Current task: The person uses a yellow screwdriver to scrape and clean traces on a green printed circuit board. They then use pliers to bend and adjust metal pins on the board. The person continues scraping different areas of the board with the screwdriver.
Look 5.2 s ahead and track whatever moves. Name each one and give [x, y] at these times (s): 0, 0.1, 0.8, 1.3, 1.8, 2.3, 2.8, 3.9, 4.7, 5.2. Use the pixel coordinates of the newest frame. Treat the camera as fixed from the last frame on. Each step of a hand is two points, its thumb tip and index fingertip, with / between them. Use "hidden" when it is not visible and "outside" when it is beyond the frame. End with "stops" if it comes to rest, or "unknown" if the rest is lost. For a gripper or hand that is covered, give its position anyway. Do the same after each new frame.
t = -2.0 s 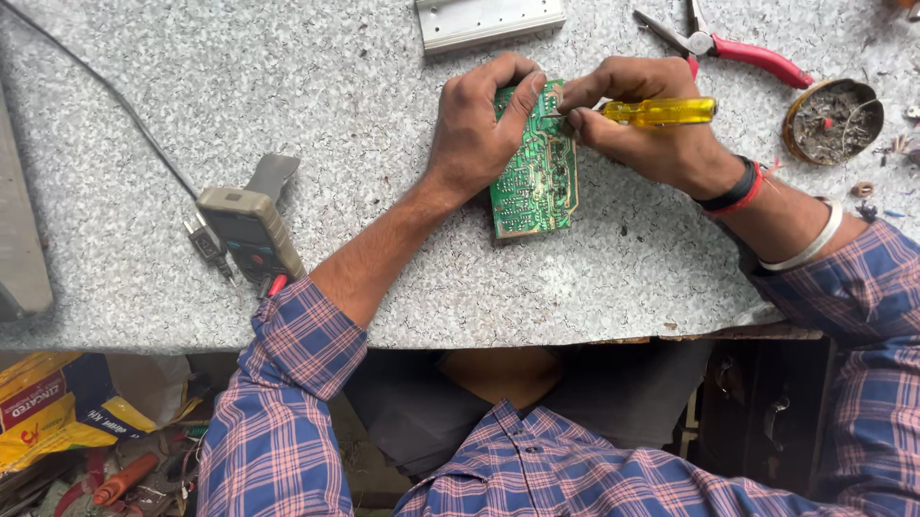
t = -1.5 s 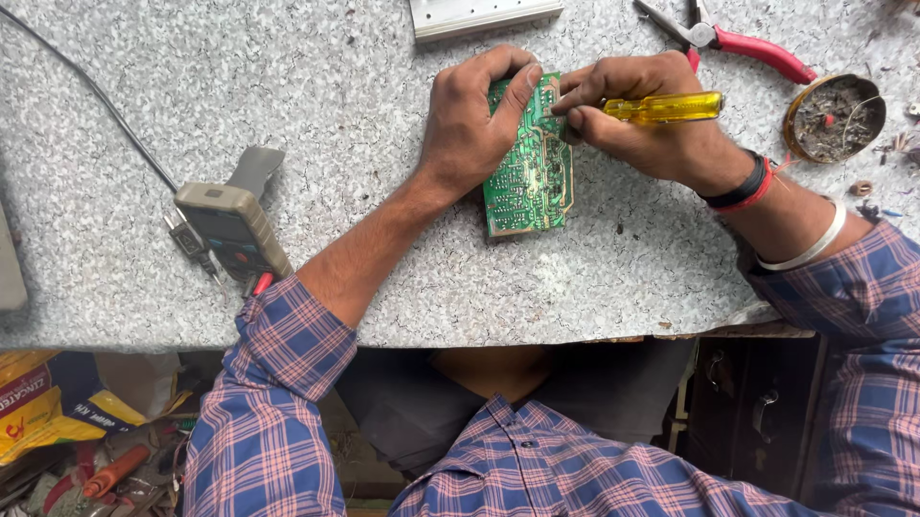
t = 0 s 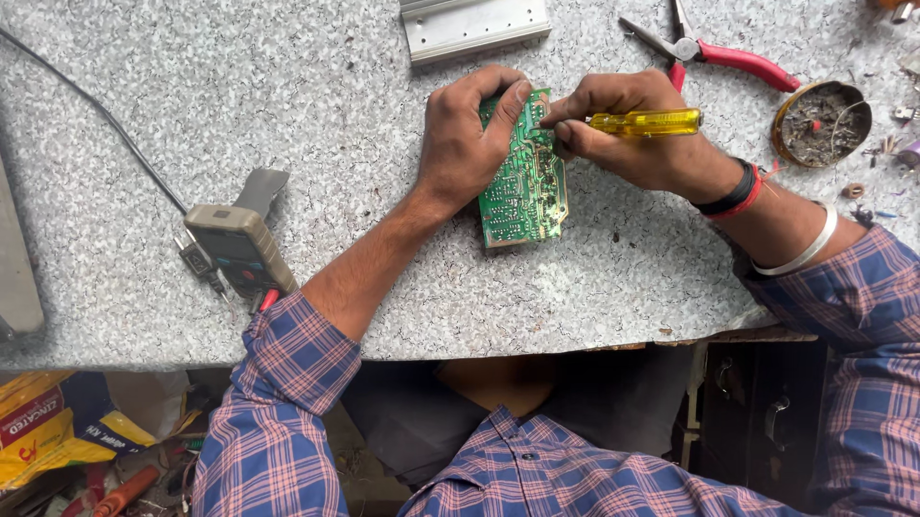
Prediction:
yellow screwdriver: [630, 125] [629, 125] [622, 130] [627, 120] [629, 129] [621, 127] [624, 113] [611, 145] stops

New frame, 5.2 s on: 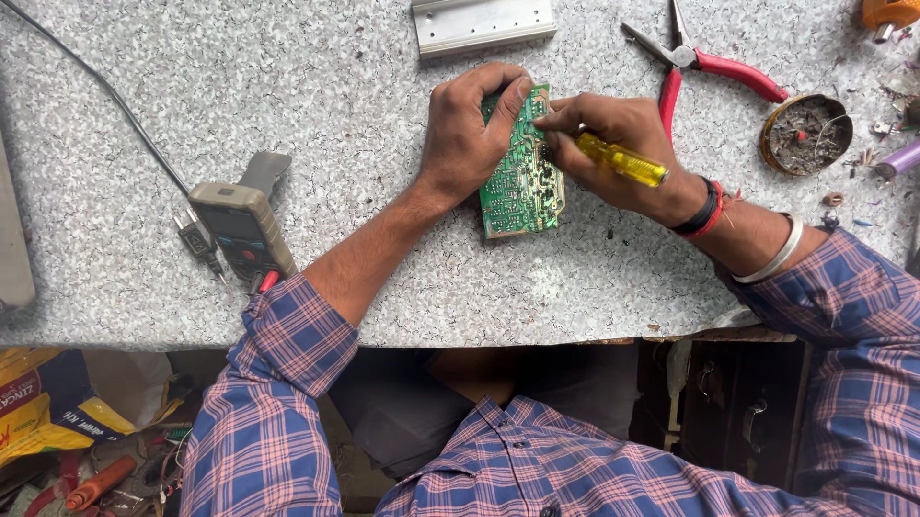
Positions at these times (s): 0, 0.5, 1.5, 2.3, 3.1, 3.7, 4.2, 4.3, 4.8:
yellow screwdriver: [605, 154] [606, 159] [614, 132] [607, 132] [605, 129] [603, 130] [622, 132] stops
right hand: [547, 140]/[543, 124] [547, 150]/[544, 139] [555, 144]/[569, 134] [549, 152]/[551, 135] [551, 151]/[555, 134] [551, 152]/[558, 135] [561, 152]/[567, 137] stops

